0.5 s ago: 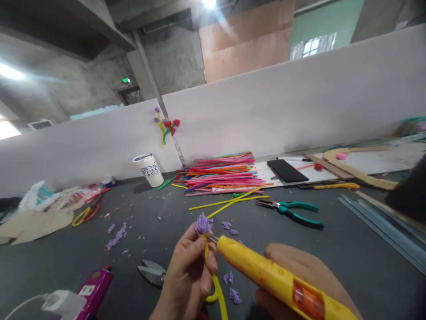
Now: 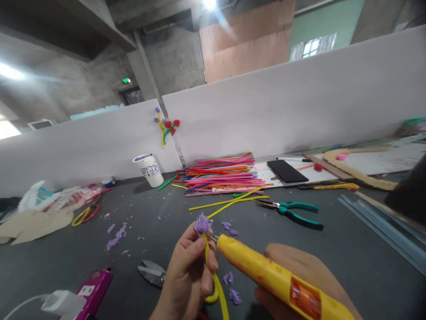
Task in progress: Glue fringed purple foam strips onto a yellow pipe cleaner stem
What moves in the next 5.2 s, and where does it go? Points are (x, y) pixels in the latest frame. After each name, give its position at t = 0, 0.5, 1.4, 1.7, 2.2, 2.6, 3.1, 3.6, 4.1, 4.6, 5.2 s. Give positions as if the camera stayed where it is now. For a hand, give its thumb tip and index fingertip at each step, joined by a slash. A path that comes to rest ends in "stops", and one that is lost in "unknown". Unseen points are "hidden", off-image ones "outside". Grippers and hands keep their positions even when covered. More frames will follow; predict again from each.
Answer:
yellow pipe cleaner stem with purple foam flower: (208, 263) (206, 258) (209, 264) (209, 263) (205, 266) (226, 277) (217, 272) (221, 275) (226, 281) (231, 284) (232, 286)
yellow hot glue gun: hidden (274, 239) (265, 216) stops
small fringed purple foam strip: hidden hidden hidden hidden (230, 256) (235, 245) (238, 244) (241, 242) (245, 240) (242, 246) (244, 248)
left hand: (204, 236)/(211, 235) (197, 224)/(197, 223) (201, 224)/(196, 221) (202, 224)/(199, 222) (208, 224)/(207, 222) (233, 242)/(233, 237) (223, 235)/(222, 231) (226, 238)/(227, 233) (231, 243)/(235, 240) (237, 248)/(242, 247) (240, 253)/(245, 249)

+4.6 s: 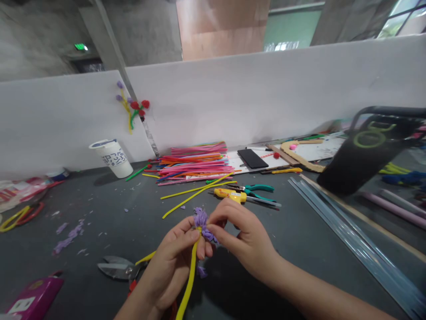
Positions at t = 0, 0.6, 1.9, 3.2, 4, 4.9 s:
yellow pipe cleaner stem with purple foam flower: (193, 262) (194, 264) (215, 269) (212, 265) (193, 263) (191, 265)
small fringed purple foam strip: (206, 226) (207, 227) (209, 245) (206, 237) (207, 228) (206, 229)
left hand: (202, 229)/(207, 227) (204, 233)/(209, 229) (192, 260)/(196, 250) (201, 248)/(195, 235) (204, 237)/(210, 240) (202, 233)/(207, 232)
right hand: (208, 224)/(209, 233) (211, 225)/(211, 233) (212, 242)/(216, 257) (209, 236)/(214, 250) (211, 227)/(208, 235) (211, 227)/(207, 233)

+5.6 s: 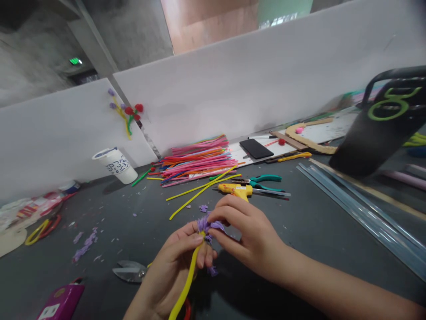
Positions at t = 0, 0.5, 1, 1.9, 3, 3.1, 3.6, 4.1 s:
right hand: (211, 227)/(208, 229) (212, 226)/(210, 232) (213, 228)/(209, 232) (213, 228)/(209, 231) (214, 229)/(208, 227) (213, 231)/(206, 228) (219, 230)/(213, 231) (216, 231)/(208, 234)

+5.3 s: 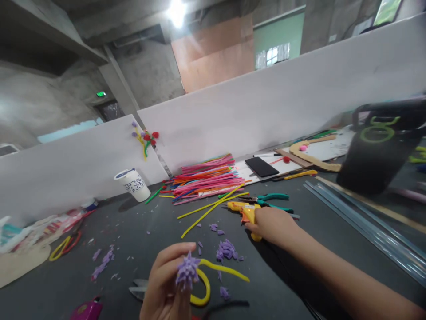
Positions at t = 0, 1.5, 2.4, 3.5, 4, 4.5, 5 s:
yellow pipe cleaner stem with purple foam flower: (213, 267) (209, 269) (209, 270) (202, 272) (207, 273) (207, 273) (211, 280)
yellow hot glue gun: (246, 212) (235, 240) (236, 242) (238, 214) stops
left hand: (202, 269)/(188, 266) (191, 231)/(192, 241) (191, 232)/(191, 241) (186, 229)/(188, 231) (190, 230)/(193, 232) (192, 229)/(195, 232) (201, 234)/(204, 237)
right hand: (245, 221)/(252, 220) (222, 251)/(230, 260) (223, 250)/(232, 262) (239, 216)/(245, 215) (224, 293)/(226, 291) (225, 284)/(222, 288) (224, 246)/(221, 248)

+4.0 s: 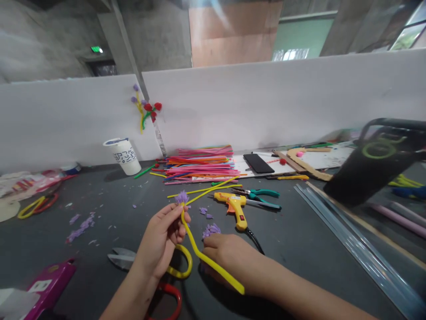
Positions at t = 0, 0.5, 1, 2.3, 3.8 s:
yellow pipe cleaner stem with purple foam flower: (196, 249) (196, 249) (199, 256) (217, 260) (211, 237)
small fringed purple foam strip: hidden hidden (211, 229) (217, 223) (217, 240)
left hand: (185, 207)/(186, 210) (187, 207)/(189, 210) (195, 212)/(197, 216) (219, 228)/(213, 238) (193, 248)/(206, 236)
right hand: (206, 269)/(208, 268) (208, 262)/(204, 265) (215, 228)/(212, 229) (222, 222)/(221, 227) (220, 241)/(223, 250)

